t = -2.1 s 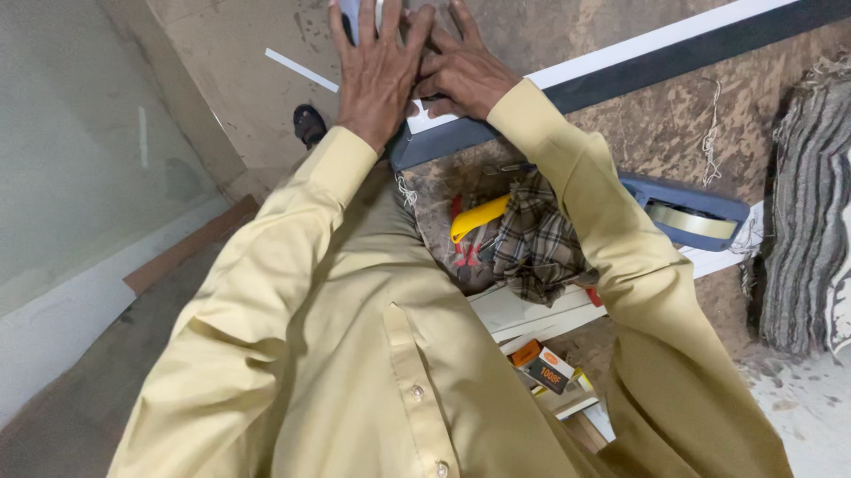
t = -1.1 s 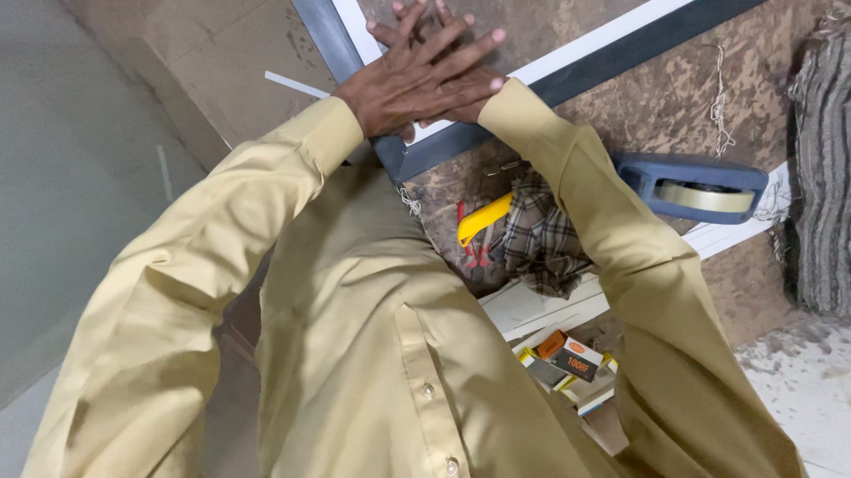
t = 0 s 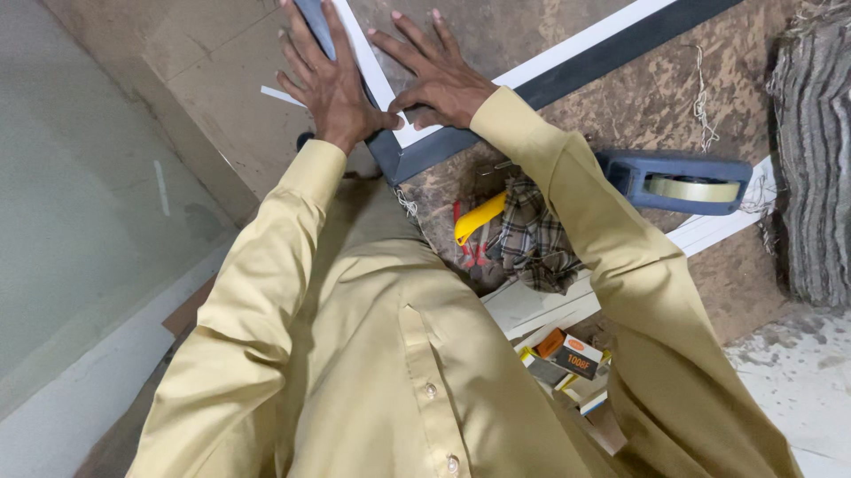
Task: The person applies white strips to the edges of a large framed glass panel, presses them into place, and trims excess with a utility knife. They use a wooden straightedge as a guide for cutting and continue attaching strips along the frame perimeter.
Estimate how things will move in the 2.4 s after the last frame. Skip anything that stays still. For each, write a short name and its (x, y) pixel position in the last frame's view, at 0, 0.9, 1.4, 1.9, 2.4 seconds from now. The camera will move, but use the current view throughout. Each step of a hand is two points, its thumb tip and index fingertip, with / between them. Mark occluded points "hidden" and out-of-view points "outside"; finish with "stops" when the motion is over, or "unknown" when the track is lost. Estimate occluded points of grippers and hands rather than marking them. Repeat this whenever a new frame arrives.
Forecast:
thin blue pen-like tool: hidden (541, 155) (592, 193) (590, 185) (584, 190)
left hand: (399, 125)/(323, 3) (507, 136)/(526, 64) (620, 174)/(612, 169) (592, 172)/(592, 165) (583, 139)/(605, 129)
right hand: (421, 134)/(394, 117) (507, 165)/(533, 154) (586, 174)/(624, 184) (589, 180)/(609, 177) (587, 180)/(602, 177)

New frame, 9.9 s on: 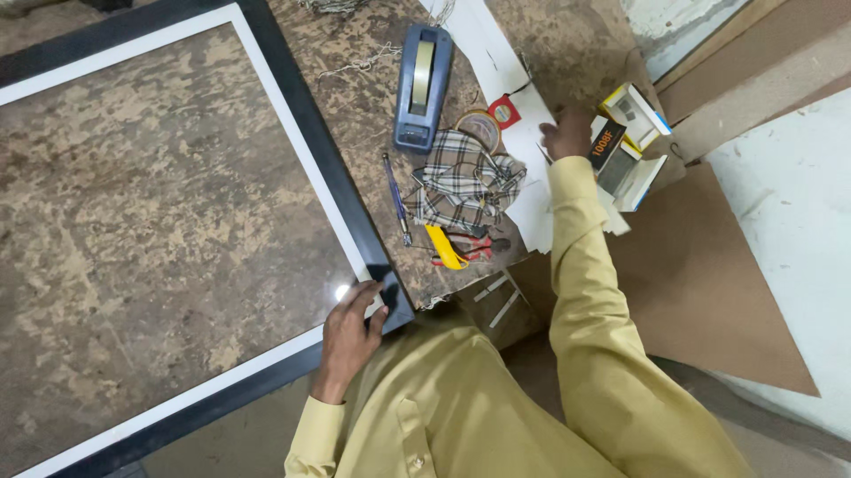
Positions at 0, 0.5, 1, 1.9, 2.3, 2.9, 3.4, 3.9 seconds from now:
long white strip: (543, 122) (613, 236) (488, 311) (539, 297) (577, 348) (575, 372) (588, 374) (557, 361)
left hand: (383, 308)/(380, 283) (401, 329)/(411, 303) (499, 318)/(497, 309) (552, 317)/(556, 319) (566, 392)/(570, 390) (586, 334)/(589, 262) (558, 419)/(556, 420) (651, 227)/(664, 221)
right hand: (539, 123)/(552, 119) (629, 259)/(636, 259) (482, 420)/(488, 408) (482, 433)/(482, 430) (506, 414)/(496, 411) (506, 449)/(496, 442) (519, 434)/(506, 430) (500, 447)/(491, 440)

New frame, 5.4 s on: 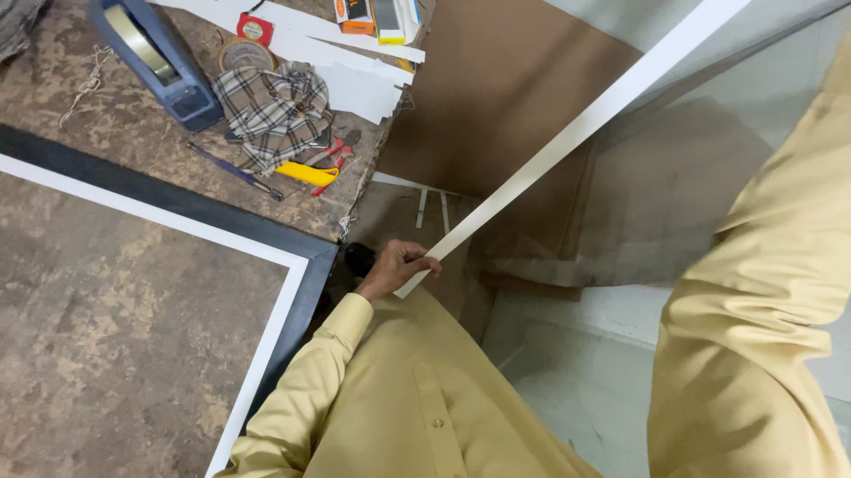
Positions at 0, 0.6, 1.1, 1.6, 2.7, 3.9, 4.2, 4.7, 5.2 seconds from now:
long white strip: (592, 119) (613, 110) (644, 97) (519, 216) (481, 164) (435, 165) (427, 175) (461, 237) (428, 168)
left hand: (437, 263)/(436, 268) (409, 286)/(408, 286) (403, 284)/(410, 245) (184, 96)/(177, 101) (181, 113)/(143, 101) (191, 110)/(145, 95) (197, 106)/(120, 88) (194, 100)/(134, 94) (199, 179)/(122, 167)

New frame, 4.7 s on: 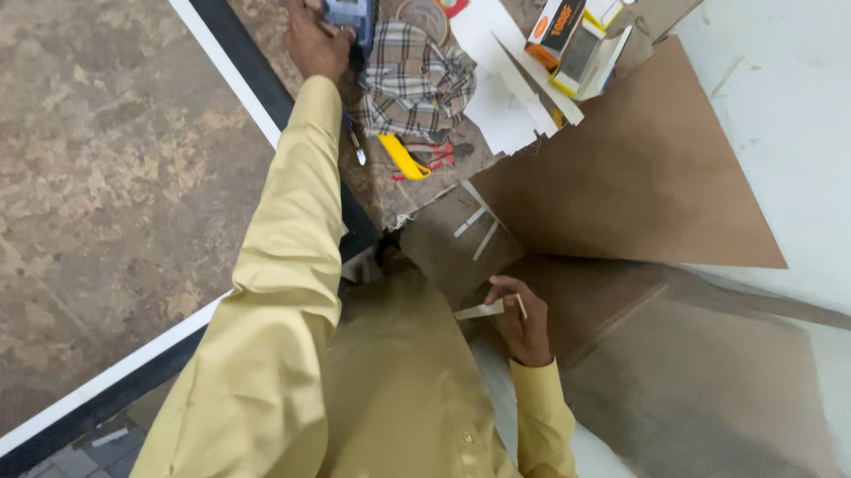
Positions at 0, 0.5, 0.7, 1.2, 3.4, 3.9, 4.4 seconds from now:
long white strip: (492, 308) (509, 232) (398, 211) (151, 367) outside outside outside
left hand: (354, 21)/outside (309, 99)/(252, 49) (336, 257)/(278, 185) (235, 466)/(153, 475) outside outside outside
right hand: (506, 296)/(491, 282) (487, 240)/(465, 227) (397, 241)/(366, 237) (99, 348)/(96, 360) outside outside outside

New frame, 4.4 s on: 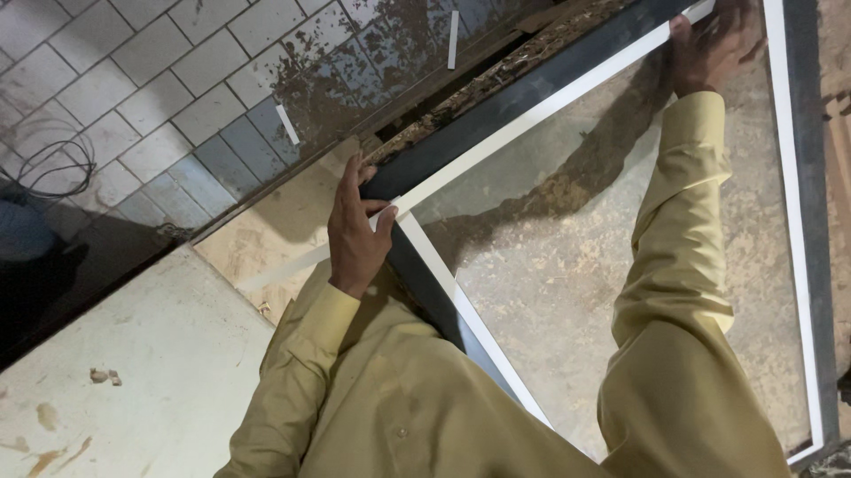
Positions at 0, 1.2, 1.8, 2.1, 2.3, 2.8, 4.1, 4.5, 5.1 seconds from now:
long white strip: (512, 130) (481, 212) (504, 204) (519, 160) (510, 178) (495, 204) (563, 100) (563, 101) (552, 102)
short white strip offcut: hidden hidden (282, 197) (225, 126) (180, 70) (225, 109) stops
left hand: (394, 207)/(355, 157) (357, 263)/(351, 222) (374, 283)/(375, 292) (250, 184)/(276, 180) (230, 149)/(62, 105) (369, 264)/(307, 199) (400, 207)/(353, 155) (406, 198)/(362, 156) (394, 189)/(349, 150)
right hand: outside (404, 261)/(385, 242) (402, 217)/(395, 208) (405, 210)/(408, 204) (383, 243)/(386, 222) (492, 201)/(531, 170) (618, 55)/(665, 25) (469, 173)/(477, 144) (414, 209)/(428, 173)

